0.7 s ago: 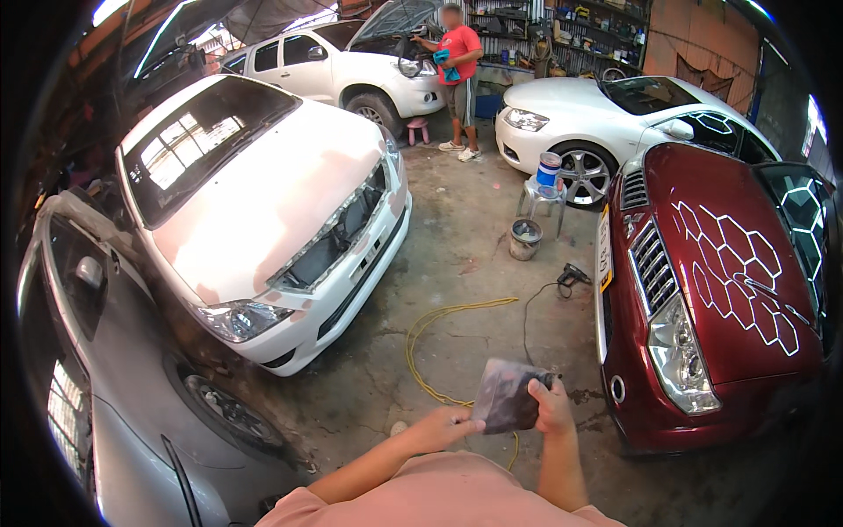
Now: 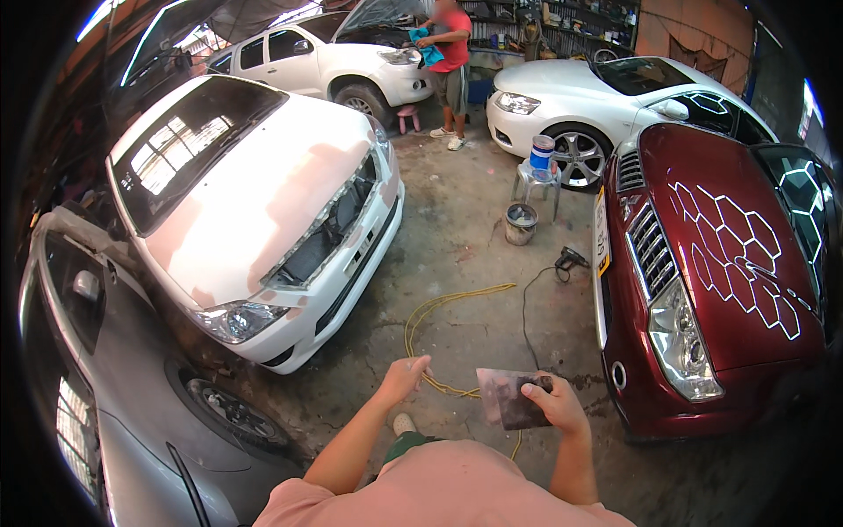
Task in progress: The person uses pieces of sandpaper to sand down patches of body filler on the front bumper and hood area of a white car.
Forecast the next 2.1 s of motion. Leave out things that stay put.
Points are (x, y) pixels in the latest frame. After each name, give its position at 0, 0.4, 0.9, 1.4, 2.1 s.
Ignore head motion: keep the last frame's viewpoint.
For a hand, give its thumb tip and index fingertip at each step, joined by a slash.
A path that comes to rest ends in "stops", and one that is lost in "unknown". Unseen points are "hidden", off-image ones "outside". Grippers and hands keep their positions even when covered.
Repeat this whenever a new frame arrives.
dark flat sheet with pink filler smears: (511, 398) (508, 373) (480, 345) hidden hidden
left hand: (427, 367)/(427, 375) (400, 426)/(401, 429) (401, 407)/(398, 409) (420, 299)/(415, 293) (439, 183)/(438, 192)
right hand: (525, 387)/(523, 389) (517, 372)/(519, 369) (488, 353)/(485, 348) (538, 345)/(542, 352) (499, 206)/(498, 209)

